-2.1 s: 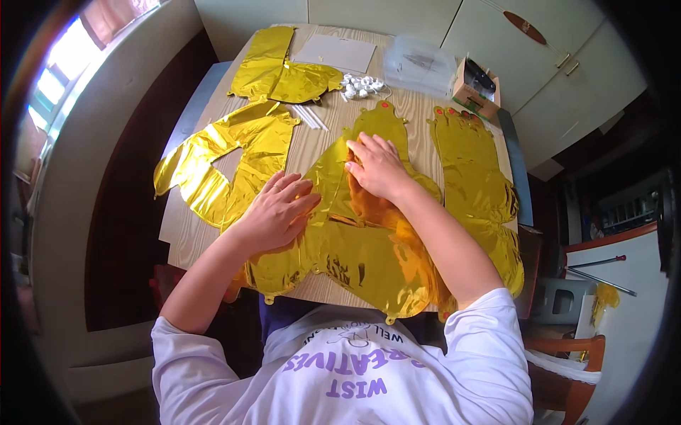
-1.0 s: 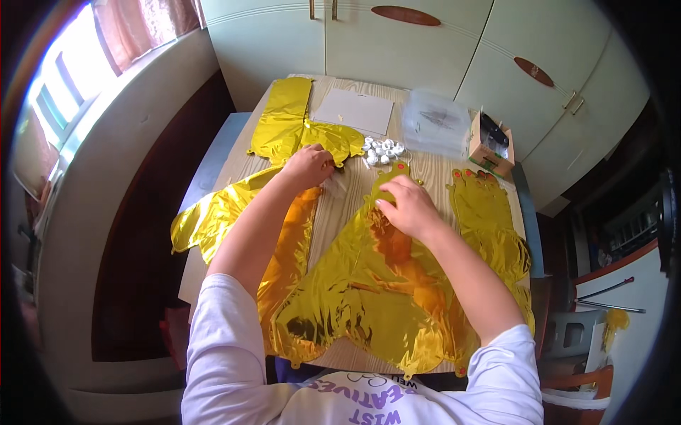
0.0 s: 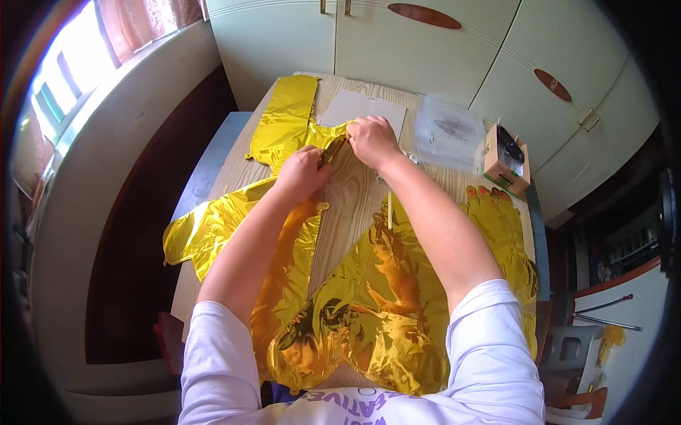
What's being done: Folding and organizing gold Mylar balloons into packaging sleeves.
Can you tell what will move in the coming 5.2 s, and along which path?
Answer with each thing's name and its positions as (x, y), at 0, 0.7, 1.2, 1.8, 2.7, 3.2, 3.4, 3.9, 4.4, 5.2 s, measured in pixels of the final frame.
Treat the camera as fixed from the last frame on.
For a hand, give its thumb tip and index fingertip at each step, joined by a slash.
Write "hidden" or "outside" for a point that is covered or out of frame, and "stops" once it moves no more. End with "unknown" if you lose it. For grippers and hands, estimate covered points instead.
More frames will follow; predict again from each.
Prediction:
gold foil letter balloon: (300, 130) (306, 127) (303, 127) (369, 108) (401, 308) (402, 311) (408, 307) (396, 296) stops
left hand: (330, 167)/(324, 156) (321, 139)/(312, 145) (329, 154)/(320, 152) (328, 158)/(324, 145) (373, 251)/(375, 241) (376, 299)/(393, 264) (381, 291)/(390, 261) (310, 190)/(309, 179) (333, 173)/(333, 168) (327, 154)/(316, 153)
right hand: (355, 133)/(352, 136) (359, 154)/(351, 152) (344, 145)/(346, 142) (447, 71)/(441, 67) (464, 372)/(463, 370) (490, 376)/(489, 375) (489, 381)/(489, 376) (421, 258)/(424, 232) (428, 248)/(431, 238) (337, 160)/(336, 157)

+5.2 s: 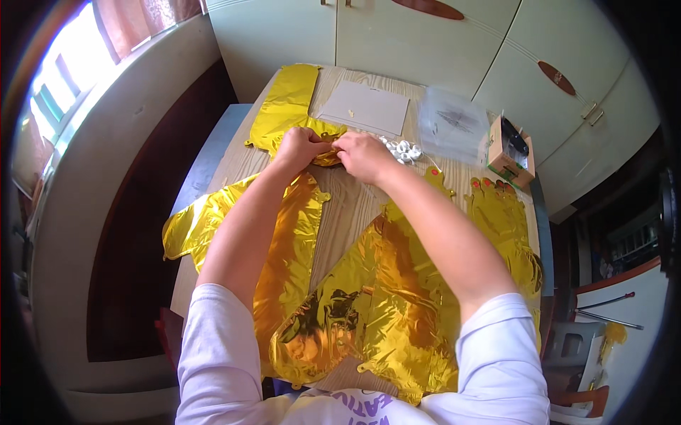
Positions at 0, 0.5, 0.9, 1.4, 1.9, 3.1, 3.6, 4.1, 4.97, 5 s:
gold foil letter balloon: (289, 119) (297, 122) (275, 99) (179, 51) (411, 284) (401, 314) (403, 317) (401, 315) (407, 320) (406, 319)
left hand: (328, 146)/(316, 145) (307, 130)/(302, 128) (263, 94)/(256, 93) (170, 66)/(168, 61) (403, 370)/(424, 356) (354, 338)/(365, 324) (364, 336)/(375, 321) (368, 336)/(379, 326) stops
right hand: (338, 152)/(337, 149) (327, 147)/(331, 143) (320, 162)/(320, 153) (327, 154)/(330, 149) (431, 306)/(425, 271) (449, 340)/(435, 322) (450, 339)/(437, 321) (447, 345)/(438, 322) (454, 363)/(467, 334) (458, 363)/(470, 335)

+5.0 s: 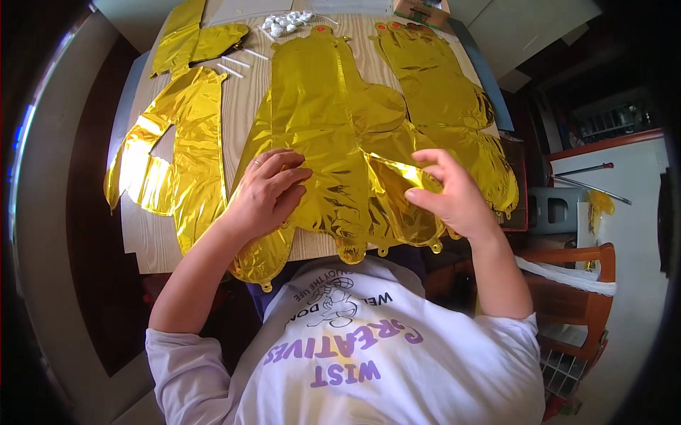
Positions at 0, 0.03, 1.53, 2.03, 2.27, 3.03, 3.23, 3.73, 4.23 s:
gold foil letter balloon: (328, 149) (327, 148) (329, 152) (331, 155) (339, 149) (340, 157) (338, 159) (336, 149) (341, 144)
left hand: (299, 188)/(307, 172) (299, 188)/(307, 172) (293, 191)/(304, 170) (252, 215)/(262, 176) (280, 209)/(283, 170) (288, 203)/(293, 162) (287, 202)/(291, 163) (295, 189)/(303, 153) (303, 187)/(311, 158)
right hand: (408, 191)/(413, 158) (413, 192)/(419, 160) (432, 199)/(439, 171) (438, 205)/(446, 176) (442, 198)/(451, 169) (431, 225)/(438, 194) (431, 242)/(442, 210) (429, 219)/(441, 190) (433, 213)/(445, 187)

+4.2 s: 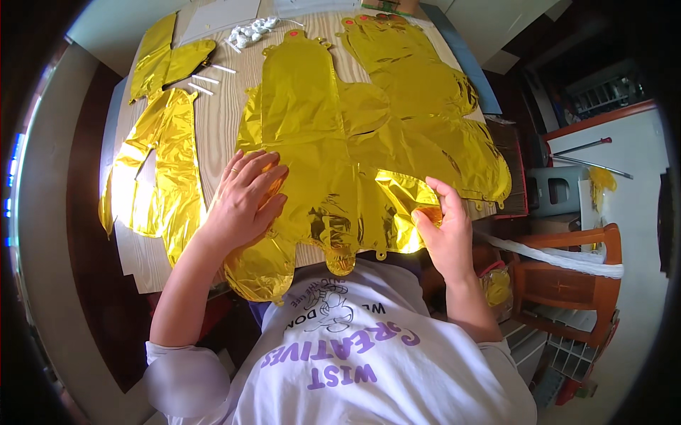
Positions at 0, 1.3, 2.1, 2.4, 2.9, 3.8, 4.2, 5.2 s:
gold foil letter balloon: (312, 151) (312, 153) (328, 172) (319, 168) (325, 165) (318, 164) stops
left hand: (279, 198)/(283, 169) (290, 197)/(292, 171) (283, 201)/(287, 172) (316, 211)/(326, 180) (321, 209)/(332, 178) (332, 215)/(345, 189) (324, 212)/(344, 187) (324, 214)/(344, 185)
right hand: (416, 211)/(427, 182) (385, 189)/(394, 170) (417, 210)/(424, 205) (414, 195)/(419, 188) (416, 192)/(426, 189) (366, 207)/(376, 199) (393, 210)/(386, 190) (378, 221)/(368, 193)

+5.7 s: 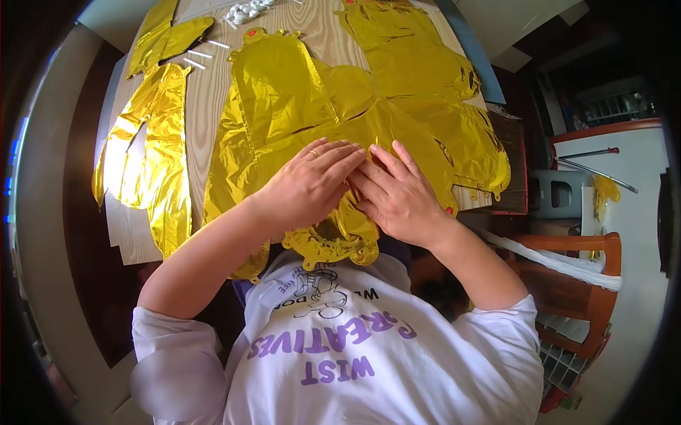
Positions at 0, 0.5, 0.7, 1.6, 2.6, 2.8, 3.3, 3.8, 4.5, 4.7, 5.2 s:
large A-shaped gold foil balloon: (234, 175) (234, 175) (234, 175) (355, 123) (370, 156) stops
left hand: (345, 186)/(365, 150) (341, 188)/(361, 151) (341, 189)/(361, 153) (306, 161)/(308, 135) (307, 162)/(310, 135) (298, 140)/(304, 117) (297, 103)/(297, 71) (239, 177)/(231, 144) (230, 172)/(225, 140) (228, 170)/(224, 138) (318, 163)/(309, 107)
right hand: (360, 205)/(355, 170) (382, 229)/(367, 207) (379, 234)/(367, 215) (362, 78)/(378, 64) (338, 117)/(322, 90) (339, 118)/(322, 88) (337, 119)/(320, 88) (350, 112)/(336, 82) (341, 106)/(327, 76) (342, 109)/(327, 77) (355, 101)/(357, 71)

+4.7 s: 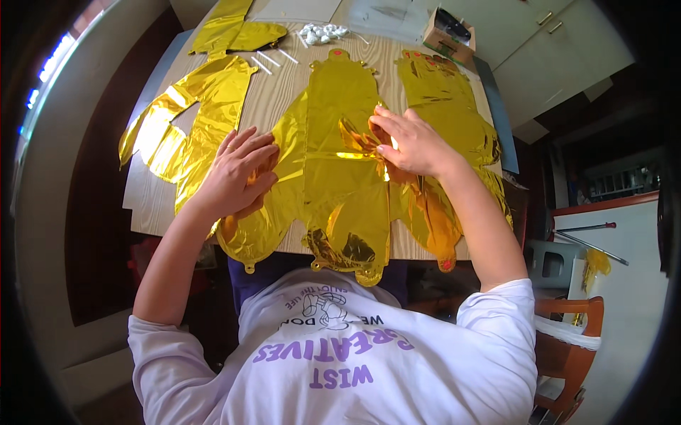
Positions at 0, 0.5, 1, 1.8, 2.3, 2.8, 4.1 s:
large A-shaped gold foil balloon: (287, 191) (287, 191) (415, 188) (354, 176) (357, 177) (356, 170) (359, 164)
left hand: (270, 174)/(274, 143) (353, 191)/(358, 139) (352, 191)/(355, 140) (330, 168)/(346, 139) (365, 134)/(379, 123) (374, 118)/(381, 107) (346, 116)/(350, 101)
right hand: (383, 149)/(376, 117) (398, 145)/(405, 120) (444, 209)/(457, 215) (374, 173)/(377, 139) (369, 177)/(376, 141) (368, 237)/(376, 187) (381, 149)/(381, 125)

